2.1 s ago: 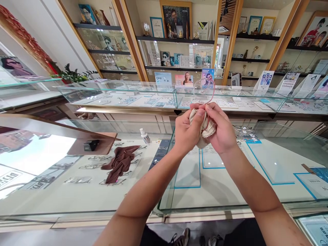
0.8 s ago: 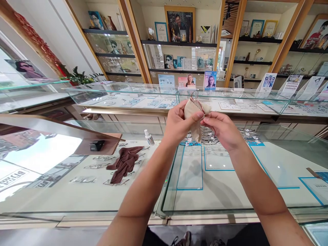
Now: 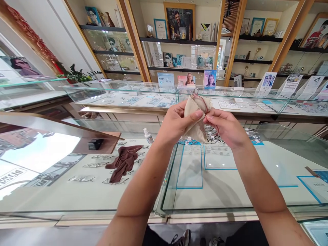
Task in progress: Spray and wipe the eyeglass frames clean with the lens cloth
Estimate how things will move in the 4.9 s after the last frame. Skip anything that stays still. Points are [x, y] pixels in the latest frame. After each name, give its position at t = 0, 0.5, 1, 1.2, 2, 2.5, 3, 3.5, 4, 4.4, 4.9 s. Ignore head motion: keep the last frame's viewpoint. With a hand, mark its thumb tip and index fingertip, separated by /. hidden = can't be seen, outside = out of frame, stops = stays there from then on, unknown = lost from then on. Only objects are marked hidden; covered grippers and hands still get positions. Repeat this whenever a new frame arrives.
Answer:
pink round eyeglasses: [199, 103] [197, 109] [197, 106] [198, 108] [204, 98] [205, 100] [203, 108] [197, 112] [210, 117] [209, 118] [205, 102]
beige lens cloth: [196, 119] [195, 122] [193, 123] [195, 126] [180, 114] [177, 111] [195, 122] [188, 115] [187, 120] [185, 122] [168, 109]
left hand: [206, 112]/[203, 109] [198, 100]/[195, 117] [212, 111]/[201, 112] [201, 101]/[197, 115] [180, 93]/[185, 104] [195, 108]/[190, 100] [187, 101]/[197, 97] [173, 92]/[187, 91] [216, 133]/[205, 105] [214, 132]/[208, 107] [198, 111]/[182, 92]
right hand: [203, 116]/[206, 121] [199, 123]/[200, 129] [201, 120]/[203, 126] [203, 118]/[206, 126] [219, 108]/[220, 116] [223, 105]/[225, 116] [201, 118]/[200, 122] [201, 124]/[199, 128] [222, 118]/[227, 129] [226, 112]/[223, 124] [219, 115]/[227, 94]

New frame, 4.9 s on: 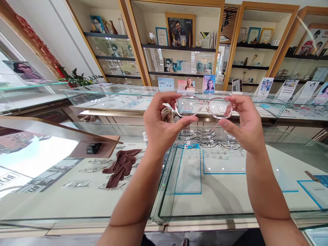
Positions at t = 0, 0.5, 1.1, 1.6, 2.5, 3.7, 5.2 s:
pink round eyeglasses: [204, 107] [209, 103] [209, 99] [210, 100] [204, 98] [206, 99] [201, 100]
beige lens cloth: [167, 113] [169, 114] [169, 113] [174, 118] [168, 112] [172, 117] [177, 121]
left hand: [197, 115]/[182, 97] [196, 117]/[187, 96] [195, 109]/[183, 92] [198, 111]/[186, 94] [191, 106]/[180, 91] [195, 107]/[181, 91] [198, 110]/[171, 94]
right hand: [217, 119]/[225, 100] [223, 115]/[229, 95] [221, 113]/[229, 91] [222, 110]/[228, 93] [222, 108]/[227, 92] [219, 109]/[225, 91] [213, 110]/[218, 93]

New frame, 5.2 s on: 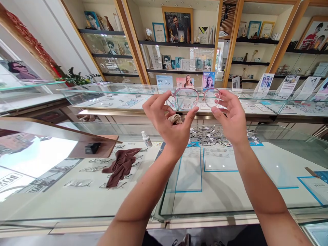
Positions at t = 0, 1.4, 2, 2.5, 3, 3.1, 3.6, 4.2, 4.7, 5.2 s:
pink round eyeglasses: [200, 98] [202, 99] [202, 97] [197, 97] [203, 100] [203, 100] [204, 100] [204, 102] [207, 104] [203, 121]
beige lens cloth: [175, 120] [176, 115] [176, 112] [173, 113] [174, 117] [174, 117] [176, 119] [176, 121] [191, 140] [190, 155]
left hand: [196, 107]/[169, 91] [197, 107]/[178, 95] [196, 106]/[182, 96] [192, 104]/[173, 91] [195, 108]/[175, 91] [194, 108]/[175, 91] [197, 110]/[175, 91] [201, 111]/[173, 93] [195, 104]/[189, 96] [204, 105]/[208, 123]
right hand: [212, 108]/[217, 90] [215, 107]/[220, 91] [215, 107]/[225, 84] [221, 104]/[219, 86] [232, 96]/[220, 90] [233, 96]/[220, 90] [236, 95]/[222, 90] [231, 96]/[218, 95] [223, 109]/[215, 90] [205, 125]/[199, 108]

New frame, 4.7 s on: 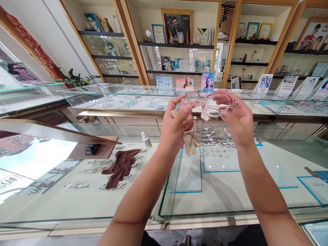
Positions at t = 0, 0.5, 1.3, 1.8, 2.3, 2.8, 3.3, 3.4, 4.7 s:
pink round eyeglasses: [206, 105] [203, 122] [221, 128] [254, 140] [252, 146] [250, 144] [250, 143] [250, 143] hidden
beige lens cloth: [190, 141] [190, 155] [185, 158] [185, 146] [183, 146] [183, 145] [182, 145] [182, 145] [184, 174]
left hand: [194, 104]/[188, 97] [203, 105]/[207, 123] [219, 131]/[217, 134] [201, 154]/[195, 146] [199, 154]/[192, 149] [197, 150]/[190, 147] [195, 152]/[190, 146] [195, 152]/[189, 146] [199, 145]/[199, 148]
right hand: [222, 109]/[214, 91] [204, 125]/[198, 109] [228, 126]/[221, 126] [258, 138]/[255, 139] [260, 149]/[257, 150] [258, 146]/[254, 147] [258, 144]/[251, 146] [257, 143]/[250, 145] [206, 148]/[195, 137]

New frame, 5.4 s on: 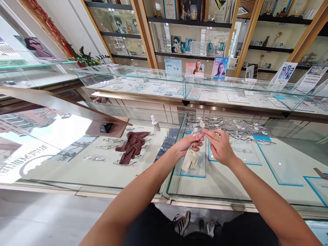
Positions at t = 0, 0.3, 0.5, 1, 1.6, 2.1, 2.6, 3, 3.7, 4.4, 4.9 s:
thin-rimmed eyeglasses with blue-glinting lenses: [200, 135] [199, 138] [203, 141] [206, 138] [207, 136] [206, 133] [211, 137] [212, 135] [238, 120] [232, 121] [227, 122]
beige lens cloth: [190, 160] [190, 158] [190, 159] [189, 159] [186, 131] [186, 129] hidden hidden [188, 160] [190, 156] [190, 156]
left hand: [204, 135]/[201, 138] [204, 137]/[200, 139] [208, 142]/[203, 141] [210, 142]/[204, 142] [193, 129]/[192, 130] [190, 126]/[190, 126] [208, 143]/[210, 141] [207, 138]/[206, 138] [206, 140]/[206, 136] [169, 121]/[162, 114] [162, 123]/[159, 122]
right hand: [212, 142]/[199, 132] [213, 137]/[204, 135] [209, 135]/[207, 138] [207, 138]/[207, 141] [212, 138]/[212, 142] [212, 135]/[213, 138] [216, 132]/[216, 134] [220, 129]/[220, 131] [239, 121]/[237, 122] [231, 124]/[232, 124] [225, 127]/[226, 127]

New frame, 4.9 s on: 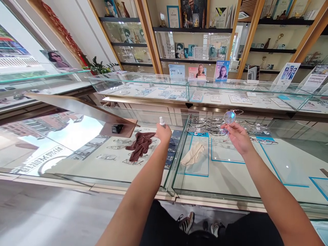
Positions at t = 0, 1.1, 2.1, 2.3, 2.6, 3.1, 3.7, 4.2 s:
thin-rimmed eyeglasses with blue-glinting lenses: [228, 122] [211, 142] [217, 131] [218, 131] [218, 132] [224, 131] stops
beige lens cloth: [193, 154] [193, 154] [193, 154] [193, 154] [193, 154] [193, 154] [192, 157] [197, 149]
small white spray bottle: [162, 125] [200, 137] [195, 131] [179, 124] [171, 124] stops
left hand: [166, 125]/[164, 124] [201, 131]/[200, 140] [197, 128]/[197, 134] [183, 124]/[181, 124] [175, 125]/[172, 124] [176, 122]/[167, 119] [197, 152]/[193, 150] [199, 137]/[194, 139]
right hand: [227, 127]/[227, 127] [209, 139]/[210, 140] [216, 132]/[217, 135] [218, 131]/[219, 134] [219, 131]/[220, 133] [226, 126]/[224, 128] stops

